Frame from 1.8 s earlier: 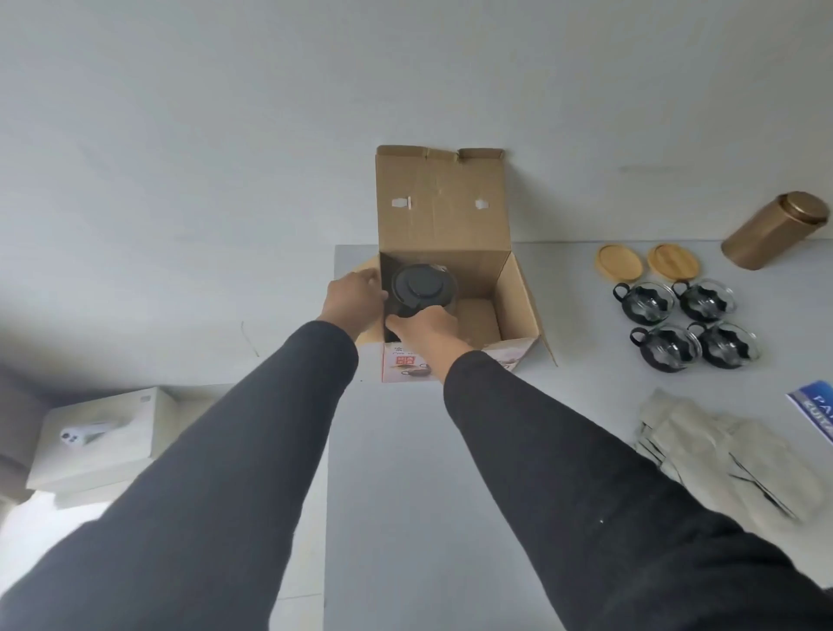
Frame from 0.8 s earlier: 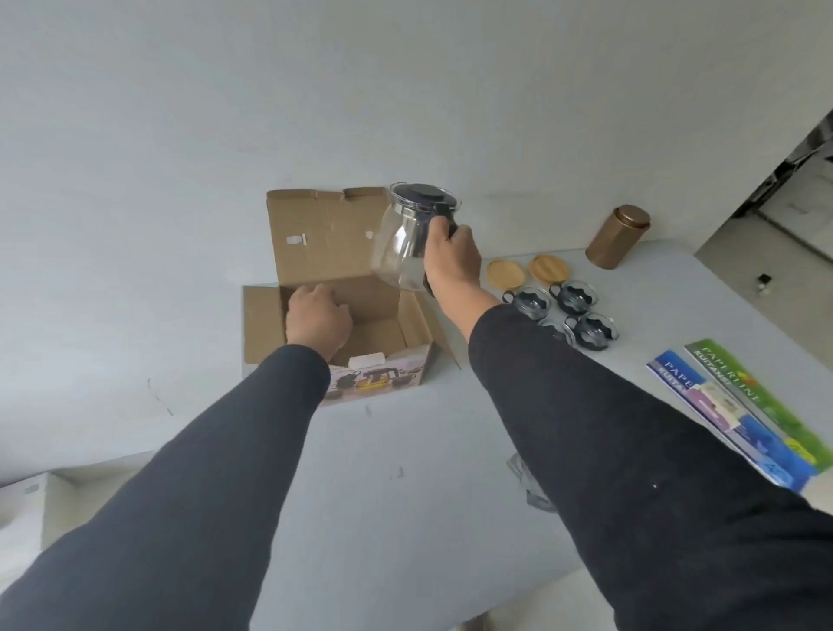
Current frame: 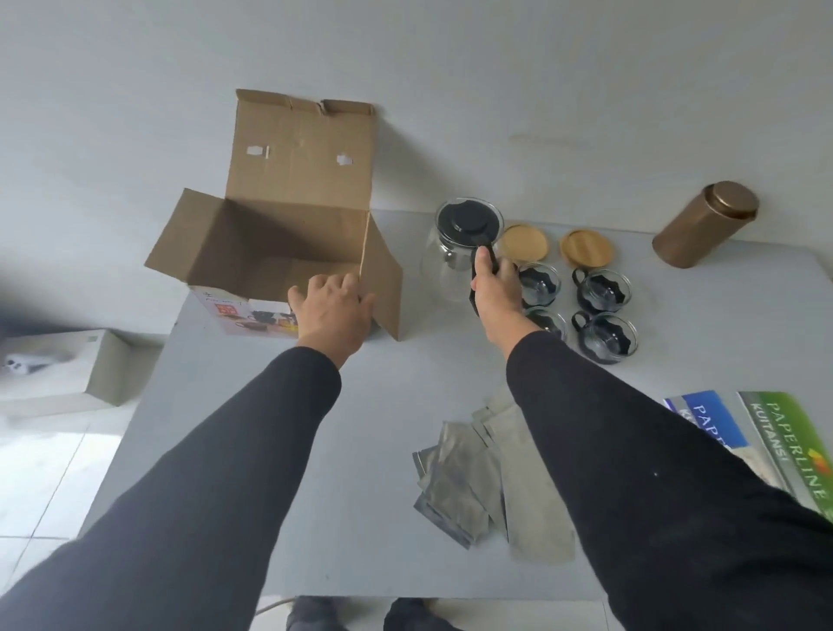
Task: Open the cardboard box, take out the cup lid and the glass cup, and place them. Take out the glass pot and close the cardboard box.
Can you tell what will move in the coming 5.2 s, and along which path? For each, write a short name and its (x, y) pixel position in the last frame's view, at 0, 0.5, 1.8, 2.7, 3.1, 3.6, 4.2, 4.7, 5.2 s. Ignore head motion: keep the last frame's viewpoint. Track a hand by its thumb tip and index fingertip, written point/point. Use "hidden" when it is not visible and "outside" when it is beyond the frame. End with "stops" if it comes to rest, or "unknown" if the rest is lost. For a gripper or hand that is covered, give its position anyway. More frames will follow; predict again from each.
red cardboard box: (284, 260) (283, 261) (259, 264) (268, 267) (261, 262) (230, 254) (239, 268) (243, 265) (255, 255)
left hand: (363, 289)/(353, 296) (360, 290)/(350, 288) (150, 280)/(119, 250) (199, 202)/(183, 187) (151, 102)/(165, 120) (89, 133)/(140, 147) (141, 266)/(159, 252) (147, 266)/(168, 257) (179, 253)/(167, 217)
right hand: (481, 247)/(476, 266) (475, 261)/(475, 279) (322, 281)/(344, 305) (300, 200)/(333, 196) (288, 137)/(332, 152) (265, 158)/(291, 157) (295, 277)/(303, 256) (300, 277)/(299, 267) (249, 271)/(322, 230)

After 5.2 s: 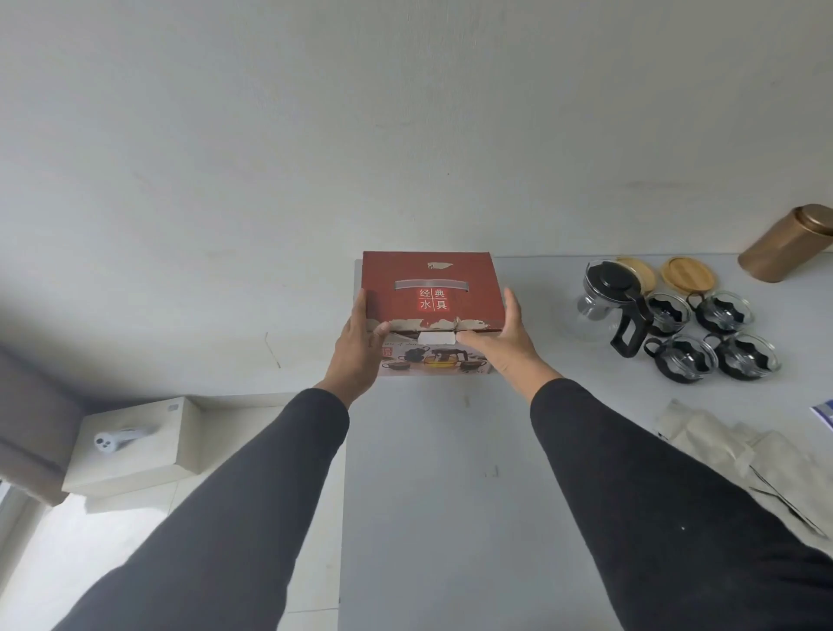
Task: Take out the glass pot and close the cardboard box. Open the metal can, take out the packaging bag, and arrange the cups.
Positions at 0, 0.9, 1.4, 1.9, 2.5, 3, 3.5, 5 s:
red cardboard box: (433, 314) (437, 262) (428, 263) stops
round bronze can lid: (817, 217) (817, 217) (817, 217) (817, 217) (817, 217) (824, 218) (783, 223) (815, 315)
left hand: (388, 321)/(364, 288) (411, 264)/(374, 233) (486, 265)/(446, 237) (733, 276)/(673, 237) outside/(786, 227) outside/(785, 228) outside/(786, 222) (772, 324)/(753, 298)
right hand: (458, 331)/(506, 286) (478, 279)/(493, 231) (560, 277)/(580, 224) outside outside outside (811, 221)/(819, 206) (819, 318)/outside

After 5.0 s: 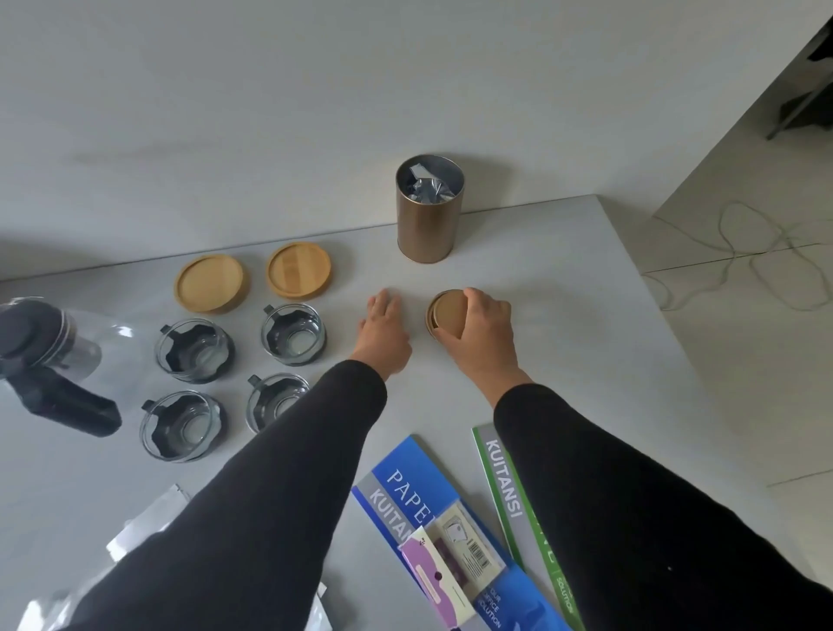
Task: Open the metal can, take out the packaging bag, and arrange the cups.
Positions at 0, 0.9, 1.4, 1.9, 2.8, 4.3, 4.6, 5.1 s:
glass cup with black handle: (294, 333) (294, 333) (294, 333) (285, 327) (362, 391) (339, 419) stops
round bamboo coaster: (299, 269) (299, 269) (299, 269) (299, 269) (299, 269) (292, 302) (290, 332) (299, 339)
left hand: (398, 331)/(390, 291) (210, 455)/(175, 431) (192, 489)/(148, 486) (198, 477)/(155, 483) (195, 478)/(151, 483) (204, 471)/(155, 480) stops
right hand: (434, 323)/(469, 286) (307, 371)/(355, 313) (278, 354)/(321, 295) (254, 356)/(301, 300) (339, 409)/(381, 351) (267, 321)/(322, 270) (272, 351)/(322, 289) (301, 324)/(344, 288)

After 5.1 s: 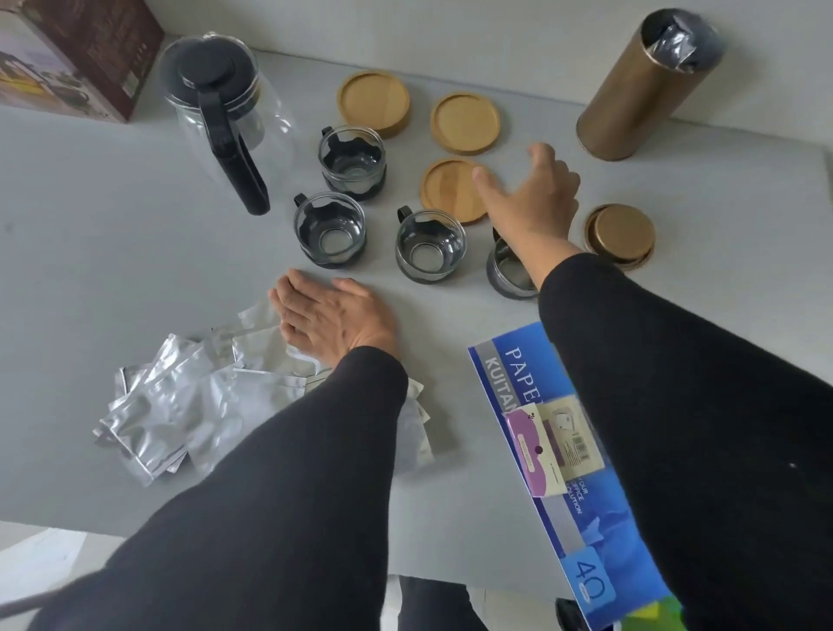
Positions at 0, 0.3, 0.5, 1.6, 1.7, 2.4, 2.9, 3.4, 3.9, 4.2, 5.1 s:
glass cup with black handle: (513, 269) (513, 269) (528, 264) (474, 98) (474, 96) (474, 105) stops
glass cup with black handle: (431, 246) (431, 246) (431, 246) (431, 246) (431, 246) (431, 246) (433, 238) (471, 168) (457, 172) stops
left hand: (333, 283)/(285, 275) (335, 284)/(287, 276) (333, 285)/(287, 275) (337, 284)/(288, 274) (336, 283)/(287, 273) (333, 282)/(286, 273) (331, 284)/(288, 274) (332, 285)/(289, 275) (333, 284)/(288, 273) (329, 285)/(291, 274) (189, 238)/(158, 216)
right hand: (480, 167)/(529, 148) (490, 240)/(561, 210) (479, 266)/(556, 233) (438, 116)/(494, 75) (438, 114)/(494, 73) (441, 199)/(491, 160) (401, 258)/(452, 197) (432, 190)/(488, 126) (420, 194)/(476, 131) (423, 182)/(492, 109) (311, 125)/(364, 71)

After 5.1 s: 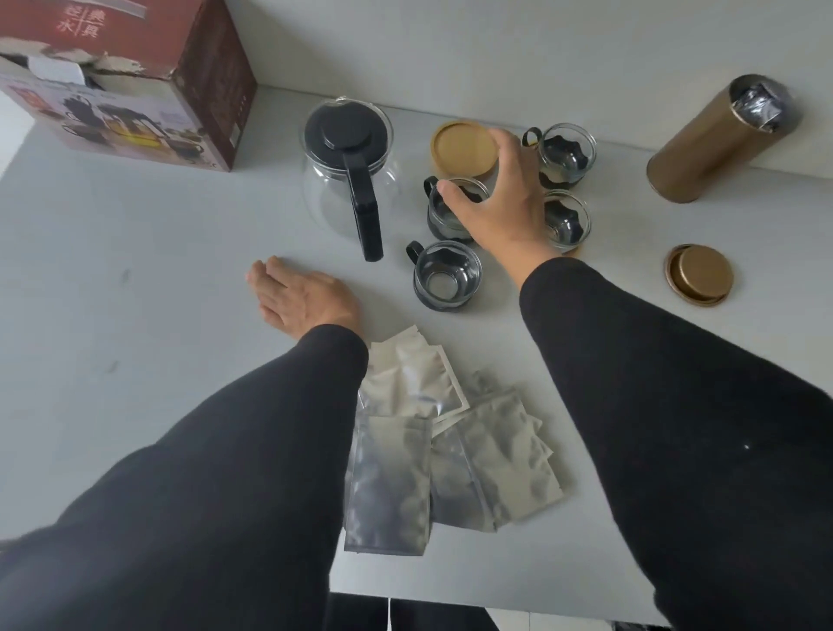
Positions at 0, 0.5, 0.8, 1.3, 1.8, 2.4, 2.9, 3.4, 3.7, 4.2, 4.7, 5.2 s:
glass cup with black handle: (457, 208) (454, 202) (478, 174) (543, 290) (535, 306) (515, 315) (515, 315) (515, 315) (515, 315) (515, 315) (515, 315) (540, 310)
round bamboo coaster: (463, 148) (463, 148) (463, 148) (463, 148) (463, 148) (463, 148) (458, 144) (460, 192) (452, 206) (451, 215) stops
left hand: (301, 284)/(269, 262) (303, 273)/(269, 261) (304, 271)/(272, 260) (328, 284)/(292, 264) (327, 280)/(289, 264) (315, 275)/(281, 264) (315, 272)/(280, 263) (315, 273)/(282, 264) (315, 273)/(280, 264) (315, 273)/(278, 264) (314, 272)/(275, 265) (317, 273)/(283, 267)
right hand: (440, 183)/(486, 133) (422, 219)/(457, 162) (445, 192)/(489, 132) (506, 297)/(567, 254) (498, 304)/(566, 259) (439, 176)/(485, 143) (437, 159)/(484, 121) (432, 206)/(494, 165) (428, 221)/(485, 180) (427, 232)/(478, 180) (484, 188)/(507, 170) (500, 302)/(571, 281)

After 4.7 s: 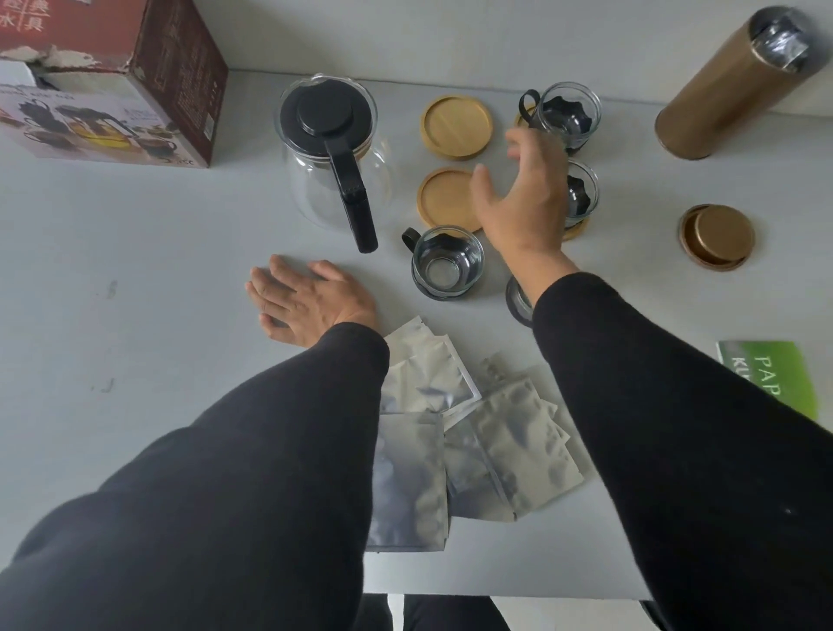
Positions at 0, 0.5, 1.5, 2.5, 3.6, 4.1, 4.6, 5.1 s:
glass cup with black handle: (522, 299) (552, 292) (487, 127) (463, 103) stops
glass cup with black handle: (446, 261) (446, 261) (446, 261) (446, 261) (470, 211) (462, 182) (462, 181) (467, 185)
right hand: (482, 163)/(507, 141) (507, 286)/(583, 258) (442, 144)/(509, 113) (429, 122)/(498, 67) (433, 228)/(489, 171) (425, 200)/(477, 141) (426, 199)/(477, 138) (455, 193)/(500, 148)

